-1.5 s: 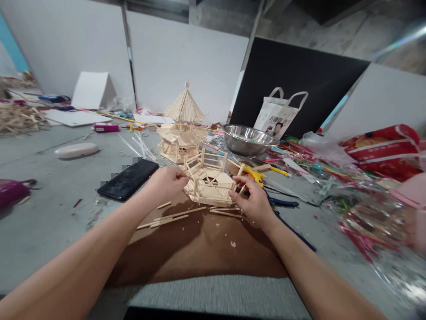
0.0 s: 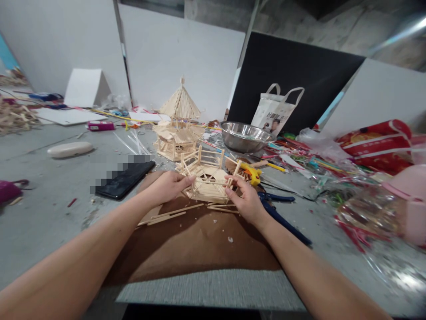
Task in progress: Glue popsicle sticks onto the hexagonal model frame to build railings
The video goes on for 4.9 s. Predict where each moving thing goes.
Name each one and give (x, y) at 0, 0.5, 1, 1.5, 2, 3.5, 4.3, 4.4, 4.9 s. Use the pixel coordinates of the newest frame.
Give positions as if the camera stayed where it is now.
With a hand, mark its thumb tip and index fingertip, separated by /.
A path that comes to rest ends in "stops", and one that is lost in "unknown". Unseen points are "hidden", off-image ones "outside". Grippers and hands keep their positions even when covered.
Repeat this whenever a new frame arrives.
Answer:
left hand: (196, 177)/(184, 192) (198, 179)/(185, 194) (195, 175)/(191, 190) (197, 188)/(193, 193) (192, 199)/(192, 190) (186, 196)/(185, 176) (168, 176)/(165, 173) (168, 177)/(167, 177) (172, 178)/(166, 184)
right hand: (227, 189)/(225, 178) (233, 187)/(229, 176) (235, 184)/(231, 176) (237, 186)/(235, 176) (242, 178)/(247, 159) (237, 182)/(239, 166) (234, 190)/(229, 180) (233, 191)/(228, 179) (228, 192)/(226, 185)

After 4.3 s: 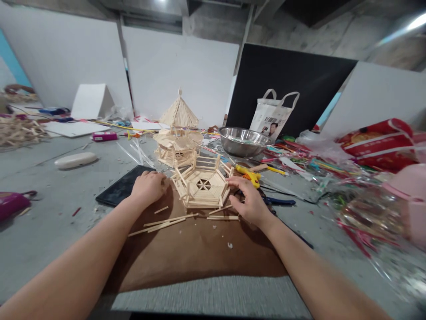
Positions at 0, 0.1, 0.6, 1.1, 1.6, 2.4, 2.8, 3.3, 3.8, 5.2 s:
thin wooden stick: hidden hidden hidden hidden (223, 212) (221, 213) (219, 213) (221, 206) (216, 205) (208, 187)
left hand: (169, 183)/(166, 180) (168, 184)/(168, 184) (172, 185)/(167, 191) (166, 163)/(159, 177) (181, 210)/(180, 216) (183, 210)/(184, 219) (207, 213)/(206, 217) (216, 218)/(215, 225) (213, 210)/(213, 215) (200, 188)/(195, 186)
right hand: (232, 195)/(227, 185) (232, 196)/(226, 185) (226, 197)/(224, 190) (241, 186)/(242, 194) (236, 208)/(234, 211) (234, 214)/(233, 215) (233, 218)/(233, 218) (228, 199)/(225, 197) (224, 207)/(222, 207) (218, 190)/(218, 189)

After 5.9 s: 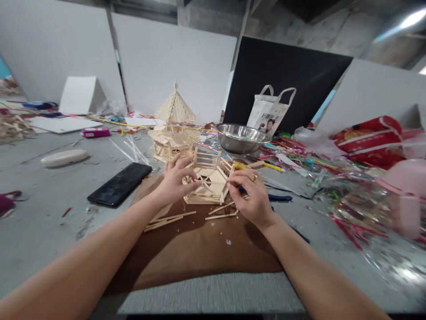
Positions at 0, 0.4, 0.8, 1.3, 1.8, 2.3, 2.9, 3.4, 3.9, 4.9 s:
thin wooden stick: (204, 185) (203, 201) (200, 220) (197, 222) stops
thin wooden stick: (181, 214) (181, 214) (182, 215) (182, 215) (187, 214) (206, 198) (207, 187) stops
left hand: (199, 184)/(195, 183) (189, 175)/(189, 175) (187, 210)/(184, 216) (165, 221)/(165, 220) (167, 211)/(168, 217) (194, 203)/(193, 206) (196, 192)/(197, 159) (197, 185)/(201, 163) (197, 183)/(202, 167) (197, 184)/(203, 166)
right hand: (229, 186)/(226, 182) (232, 196)/(229, 198) (220, 213)/(222, 217) (210, 226)/(206, 221) (209, 224)/(205, 222) (216, 204)/(213, 197) (221, 187)/(220, 187) (220, 186)/(219, 186) (220, 188)/(220, 176) (222, 186)/(222, 170)

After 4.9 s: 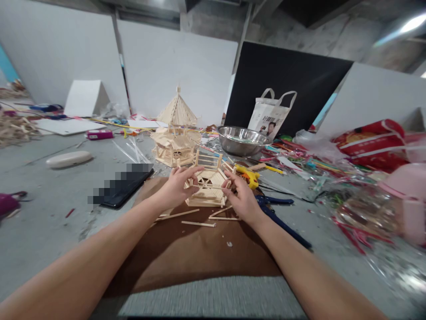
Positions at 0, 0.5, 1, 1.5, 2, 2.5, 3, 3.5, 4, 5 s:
yellow hot glue gun: (248, 176) (248, 176) (248, 176) (248, 176) (248, 176) (248, 176) (248, 176) (248, 173) (246, 176) (270, 167)
thin wooden stick: (210, 188) (210, 188) (209, 187) (210, 187) (210, 187) (210, 187) (215, 187) (229, 209) (223, 213) (209, 189)
left hand: (199, 186)/(204, 168) (198, 186)/(204, 168) (197, 187)/(202, 165) (196, 187)/(201, 162) (197, 186)/(201, 163) (198, 187)/(204, 165) (206, 186)/(206, 188) (214, 210)/(219, 209) (216, 216)/(211, 220) (207, 196)/(210, 196)
right hand: (224, 188)/(223, 172) (223, 189)/(223, 172) (224, 189)/(223, 171) (224, 189)/(224, 170) (223, 189)/(223, 170) (223, 190)/(224, 170) (226, 190)/(225, 174) (251, 174)/(255, 174) (253, 173)/(256, 173) (260, 183)/(256, 174)

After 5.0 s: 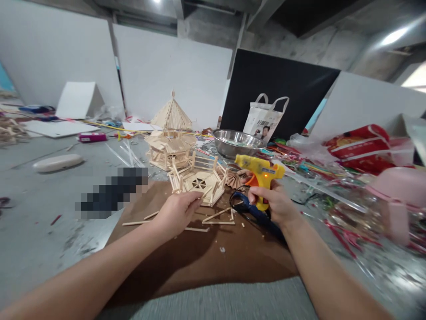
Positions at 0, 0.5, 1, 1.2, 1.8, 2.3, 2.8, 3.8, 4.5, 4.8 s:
yellow hot glue gun: (261, 172) (251, 182) (247, 186) (247, 186) (246, 186) (247, 186) (247, 186) (247, 186) (247, 185) (243, 190)
thin wooden stick: (202, 193) (199, 190) (198, 189) (198, 188) (197, 189) (198, 189) (198, 189) (197, 189) (195, 190) (188, 183)
left hand: (199, 201)/(203, 200) (195, 196)/(195, 199) (193, 195)/(192, 200) (193, 195)/(192, 199) (193, 196)/(192, 198) (193, 196)/(192, 198) (193, 196)/(192, 198) (193, 195)/(192, 198) (200, 193)/(198, 198) (191, 181)/(186, 186)
right hand: (252, 187)/(248, 178) (246, 194)/(239, 193) (245, 189)/(240, 199) (244, 191)/(241, 199) (242, 192)/(240, 199) (242, 191)/(239, 198) (243, 192)/(244, 203) (243, 192)/(241, 199) (243, 190)/(241, 198) (240, 197)/(238, 205)

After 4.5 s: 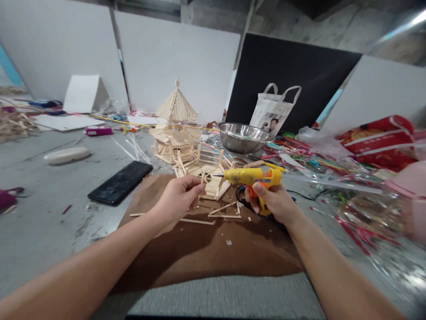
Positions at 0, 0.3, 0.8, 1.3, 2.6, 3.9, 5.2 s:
yellow hot glue gun: (256, 179) (252, 183) (249, 186) (249, 185) (250, 185) (250, 184) (257, 180)
thin wooden stick: (202, 183) (194, 175) stops
left hand: (207, 186)/(205, 191) (198, 173)/(192, 178) (194, 169)/(190, 176) stops
right hand: (253, 184)/(250, 191) (249, 191)/(247, 199) (245, 193)/(245, 201) (245, 194)/(246, 202) (245, 193)/(249, 202) (246, 193)/(248, 202) (252, 186)/(250, 194)

